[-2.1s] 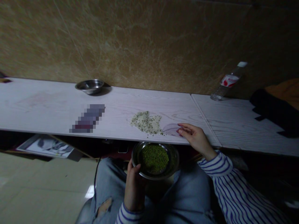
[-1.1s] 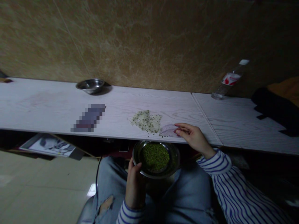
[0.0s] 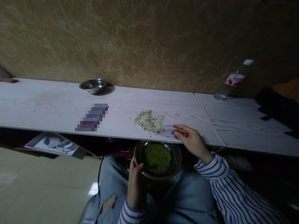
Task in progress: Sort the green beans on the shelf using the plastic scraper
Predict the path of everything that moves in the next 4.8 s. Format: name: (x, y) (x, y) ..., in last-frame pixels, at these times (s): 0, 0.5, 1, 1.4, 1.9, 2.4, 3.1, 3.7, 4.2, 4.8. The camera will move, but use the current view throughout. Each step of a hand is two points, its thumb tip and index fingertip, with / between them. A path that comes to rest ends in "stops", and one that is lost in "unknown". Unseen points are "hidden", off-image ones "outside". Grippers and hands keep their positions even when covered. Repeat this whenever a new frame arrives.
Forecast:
clear plastic scraper: (168, 131) (162, 129) (164, 130) (160, 124) (164, 118) (161, 121) (163, 126) (165, 128) (162, 126) (163, 129)
right hand: (173, 132)/(170, 127) (167, 131)/(164, 125) (168, 133)/(165, 127) (165, 126)/(162, 121) (166, 119)/(166, 115) (165, 123)/(164, 118) (168, 128)/(167, 123) (170, 129)/(168, 124) (167, 128)/(166, 123) (167, 131)/(166, 126)

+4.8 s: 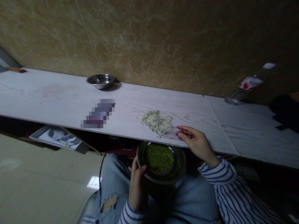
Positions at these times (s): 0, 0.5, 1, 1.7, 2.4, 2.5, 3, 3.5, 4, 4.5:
clear plastic scraper: (171, 132) (172, 131) (169, 129) (167, 131) (166, 128) (165, 126) (168, 123) (161, 127) (165, 123) (165, 124)
right hand: (177, 134)/(175, 128) (177, 133)/(175, 127) (176, 131)/(173, 126) (172, 133)/(170, 127) (171, 130)/(169, 125) (171, 127)/(168, 123) (172, 125)/(171, 120) (168, 129)/(164, 123) (171, 125)/(170, 120) (172, 126)/(169, 121)

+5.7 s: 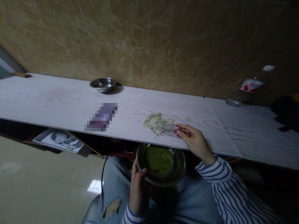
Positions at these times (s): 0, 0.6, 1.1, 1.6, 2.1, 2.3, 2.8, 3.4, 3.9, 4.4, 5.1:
clear plastic scraper: (170, 129) (170, 133) (172, 133) (170, 134) (167, 133) (166, 132) (166, 129) (165, 131) (166, 129) (164, 128) (162, 130)
right hand: (176, 132)/(173, 126) (176, 134)/(174, 129) (178, 135)/(176, 131) (176, 136)/(174, 131) (173, 135)/(171, 129) (172, 133)/(170, 128) (172, 132)/(170, 126) (172, 132)/(170, 127) (171, 131)/(169, 126) (169, 131)/(168, 125) (167, 132)/(165, 126)

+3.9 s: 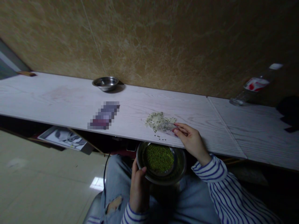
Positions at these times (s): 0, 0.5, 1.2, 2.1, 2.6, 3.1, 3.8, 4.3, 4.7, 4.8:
steel bowl of green beans: (161, 163) (161, 163) (161, 163) (157, 164) (155, 169) (160, 171) (158, 163) (164, 161) hidden hidden
clear plastic scraper: (168, 128) (166, 128) (164, 129) (161, 139) (182, 134) (187, 130) (173, 110) (177, 103) stops
left hand: (145, 165)/(141, 152) (145, 165)/(140, 151) (144, 165)/(140, 151) (141, 168)/(138, 152) (140, 178)/(138, 162) (144, 176)/(141, 159) (142, 166)/(139, 154) (146, 158)/(145, 146) unknown
right hand: (173, 130)/(171, 125) (171, 130)/(170, 124) (169, 131)/(167, 125) (169, 139)/(164, 134) (190, 137)/(188, 130) (192, 133)/(191, 126) (178, 114)/(177, 106) (182, 105)/(182, 101) stops

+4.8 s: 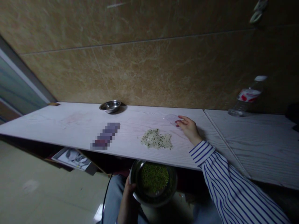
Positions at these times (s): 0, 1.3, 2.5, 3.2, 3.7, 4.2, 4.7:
steel bowl of green beans: hidden (150, 180) (153, 180) (154, 179) (154, 180) stops
clear plastic scraper: (172, 120) (162, 122) (164, 129) (160, 135) (159, 137) (159, 140) (166, 148)
right hand: (176, 121)/(176, 116) (165, 125)/(164, 119) (168, 129)/(165, 124) (165, 136)/(161, 131) (164, 139)/(160, 133) (165, 141)/(160, 136) (173, 148)/(168, 142)

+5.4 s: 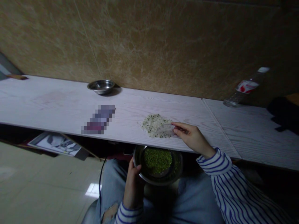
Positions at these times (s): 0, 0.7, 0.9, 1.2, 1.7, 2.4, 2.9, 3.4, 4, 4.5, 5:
clear plastic scraper: (167, 129) (172, 133) (176, 135) (172, 135) (173, 133) (177, 137) (174, 139) (176, 140) (176, 136) (172, 137) (173, 138)
right hand: (174, 130)/(168, 125) (181, 134)/(174, 128) (183, 136)/(177, 129) (180, 136)/(174, 130) (182, 134)/(176, 128) (186, 138)/(181, 132) (183, 140)/(177, 134) (185, 141)/(179, 134) (184, 138)/(179, 131) (181, 138)/(175, 132) (182, 139)/(176, 132)

